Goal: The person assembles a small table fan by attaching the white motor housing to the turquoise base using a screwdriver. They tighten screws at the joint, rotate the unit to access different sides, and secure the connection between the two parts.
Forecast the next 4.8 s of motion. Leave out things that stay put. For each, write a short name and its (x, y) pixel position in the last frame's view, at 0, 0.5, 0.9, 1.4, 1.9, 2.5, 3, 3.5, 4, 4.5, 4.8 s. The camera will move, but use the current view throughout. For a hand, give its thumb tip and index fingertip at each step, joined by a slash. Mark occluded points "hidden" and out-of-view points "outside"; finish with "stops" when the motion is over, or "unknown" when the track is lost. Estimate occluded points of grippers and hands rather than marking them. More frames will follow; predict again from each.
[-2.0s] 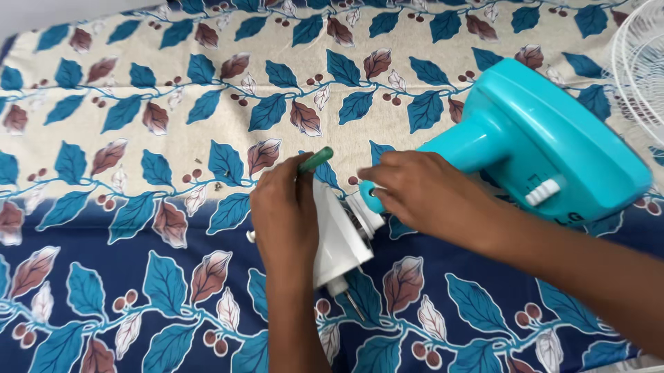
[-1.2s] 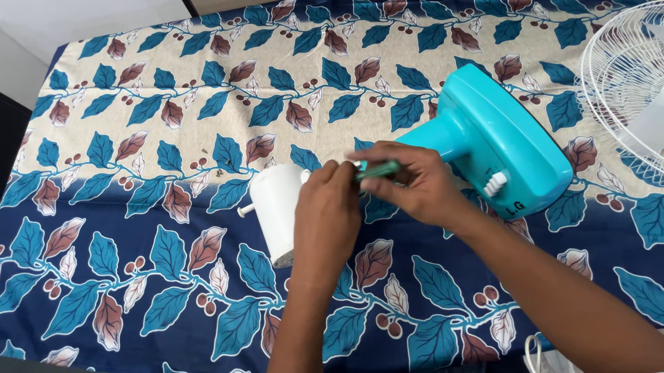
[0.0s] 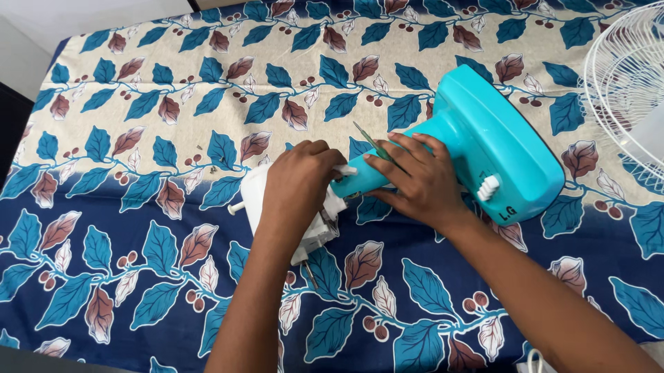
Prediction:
turquoise fan base: (482, 143) (481, 141) (480, 139) (481, 141) (480, 141) (482, 138) (469, 141) (437, 89) (402, 64) (394, 68) (394, 68)
white motor housing: (278, 212) (278, 212) (278, 212) (278, 212) (278, 212) (291, 220) (287, 234) (268, 216) stops
green screwdriver: (378, 148) (377, 148) (376, 147) (375, 148) (376, 148) (374, 136) (354, 134) (337, 113) (359, 107) (364, 159) (350, 168)
white wing screw: (345, 170) (334, 167) (343, 160) (339, 165) (342, 164) (288, 125) (264, 147) (301, 151) (298, 140) stops
left hand: (333, 172)/(339, 165) (346, 170)/(342, 149) (352, 163)/(344, 152) (342, 169)/(350, 162) (345, 173)/(357, 149) (300, 144)/(312, 137) (310, 179)/(284, 171) (342, 202)/(313, 165) (343, 186)/(311, 161) stops
right hand: (367, 195)/(366, 156) (367, 194)/(367, 155) (367, 193)/(365, 155) (367, 193)/(365, 155) (365, 193)/(365, 155) (371, 195)/(368, 151) (359, 181)/(350, 149) (349, 155)/(338, 133) (360, 158)/(342, 112) (355, 172)/(352, 153) (338, 175)/(328, 155)

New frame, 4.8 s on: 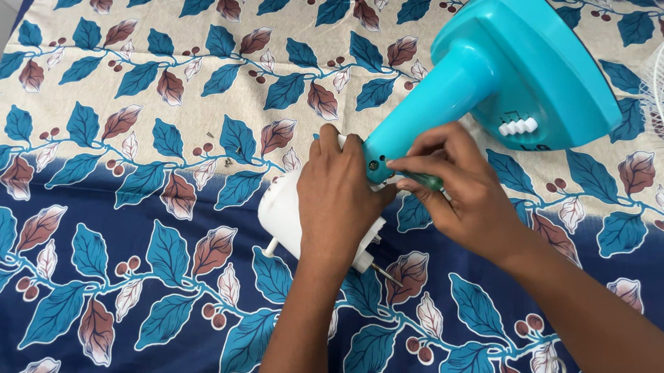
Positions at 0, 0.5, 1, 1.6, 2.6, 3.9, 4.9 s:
white motor housing: (306, 218) (307, 217) (307, 215) (306, 209) (306, 213) (309, 214) (342, 231)
green screwdriver: (417, 177) (416, 163) (415, 149) (393, 177) (457, 99) (398, 177) (461, 184)
white wing screw: (341, 141) (342, 141) (340, 142) (340, 137) (339, 141) (342, 140) (359, 143)
left hand: (395, 192)/(357, 161) (379, 185)/(357, 159) (396, 187)/(356, 160) (387, 183)/(358, 156) (400, 194)/(359, 154) (380, 184)/(361, 155) (362, 153)/(350, 129)
right hand: (400, 184)/(393, 161) (390, 196)/(382, 179) (404, 158)/(415, 136) (394, 218)/(396, 200) (450, 106)/(441, 93) (405, 221)/(395, 207) (464, 156)/(468, 143)

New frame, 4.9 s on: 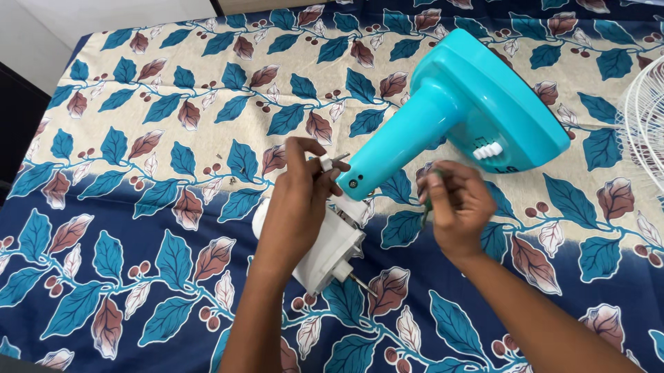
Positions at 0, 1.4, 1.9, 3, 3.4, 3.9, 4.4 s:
green screwdriver: (428, 202) (419, 213) (417, 213) (387, 219) (385, 216) (390, 214) (385, 219)
white wing screw: (330, 163) (361, 178) (355, 177) (357, 183) stops
left hand: (334, 171)/(322, 150) (371, 190)/(367, 166) (348, 187)/(371, 157) (348, 183)/(348, 147) (348, 189)/(356, 151) (347, 185)/(341, 144) (352, 192)/(367, 153)
right hand: (431, 176)/(434, 164) (412, 176)/(407, 170) (413, 177)/(408, 170) (370, 225)/(369, 190) (371, 222)/(375, 179) (375, 219)/(375, 186) (369, 225)/(368, 195)

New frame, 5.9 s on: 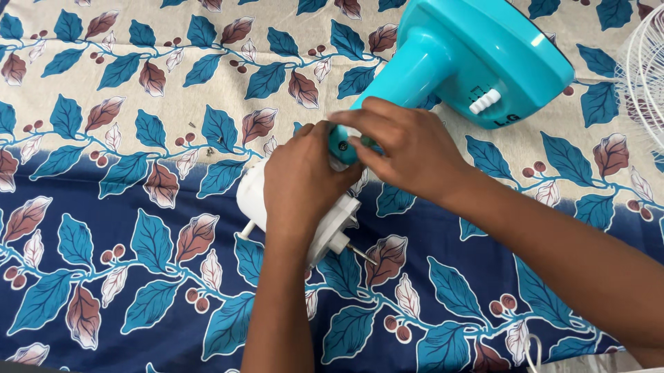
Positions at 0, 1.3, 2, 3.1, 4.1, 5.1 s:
green screwdriver: (368, 141) hidden hidden hidden (422, 184) hidden
white wing screw: hidden (344, 130) (353, 137) (354, 137) (378, 162) (352, 133)
left hand: (359, 167)/(333, 138) (364, 170)/(330, 141) (362, 166)/(327, 140) (348, 155)/(332, 132) (364, 174)/(333, 143) (372, 169)/(329, 154)
right hand: (351, 149)/(343, 130) (348, 143)/(367, 125) (360, 166)/(382, 138) (375, 155)/(349, 139) (386, 169)/(380, 153) (373, 144)/(357, 134)

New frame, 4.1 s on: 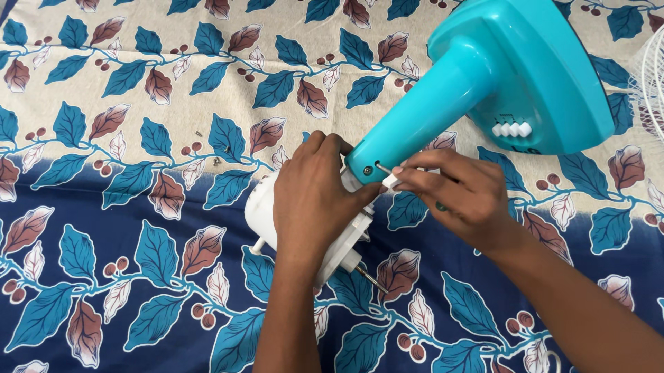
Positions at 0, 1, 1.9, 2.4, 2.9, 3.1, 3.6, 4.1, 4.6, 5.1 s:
green screwdriver: (441, 205) hidden (384, 144) (405, 151) (430, 168) (423, 191) (419, 195) (415, 190) (421, 193) (418, 195)
white wing screw: (392, 179) (365, 148) (373, 152) (373, 156) (375, 148) (375, 151) (373, 152) stops
left hand: (379, 192)/(347, 160) (386, 187)/(342, 170) (390, 188)/(346, 169) (392, 180)/(353, 158) (375, 163)/(360, 155) (375, 171)/(369, 151) (367, 159)/(356, 131) (360, 160)/(354, 114) (347, 153)/(341, 111) (387, 182)/(367, 119)
right hand: (403, 188)/(398, 172) (389, 162)/(373, 151) (381, 157)/(368, 139) (378, 163)/(375, 147) (389, 158)/(391, 147) (395, 174)/(390, 162) (390, 181)/(387, 156) (389, 175)/(387, 164) (394, 176)/(395, 173) (394, 181)/(391, 158)

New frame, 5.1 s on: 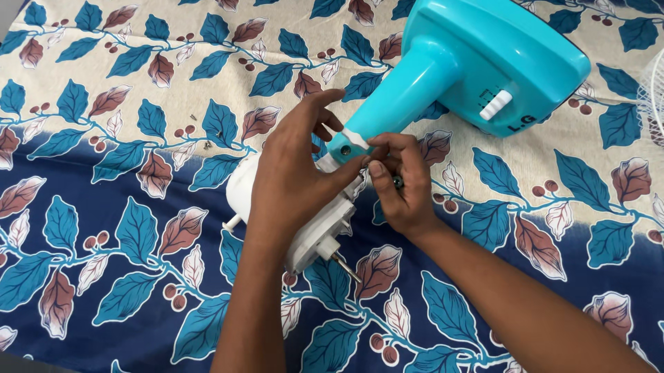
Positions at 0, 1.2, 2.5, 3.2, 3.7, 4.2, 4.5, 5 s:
turquoise fan base: (477, 64) (477, 64) (486, 64) (509, 85) (504, 89) (505, 92) stops
green screwdriver: (397, 181) (397, 178) (436, 73) (446, 128) (456, 184) (398, 192) (380, 193) (371, 195)
left hand: (363, 162)/(343, 93) (344, 148)/(346, 109) (370, 186)/(330, 134) (376, 173)/(338, 127) (375, 178)/(335, 133) (380, 182)/(333, 134) (375, 177)/(333, 133) (369, 174)/(332, 133)
right hand: (373, 165)/(373, 141) (370, 158)/(376, 129) (377, 141)/(367, 112) (383, 159)/(372, 104) (439, 184)/(435, 160) (389, 206)/(396, 179) (369, 211)/(374, 187) (363, 220)/(368, 196)

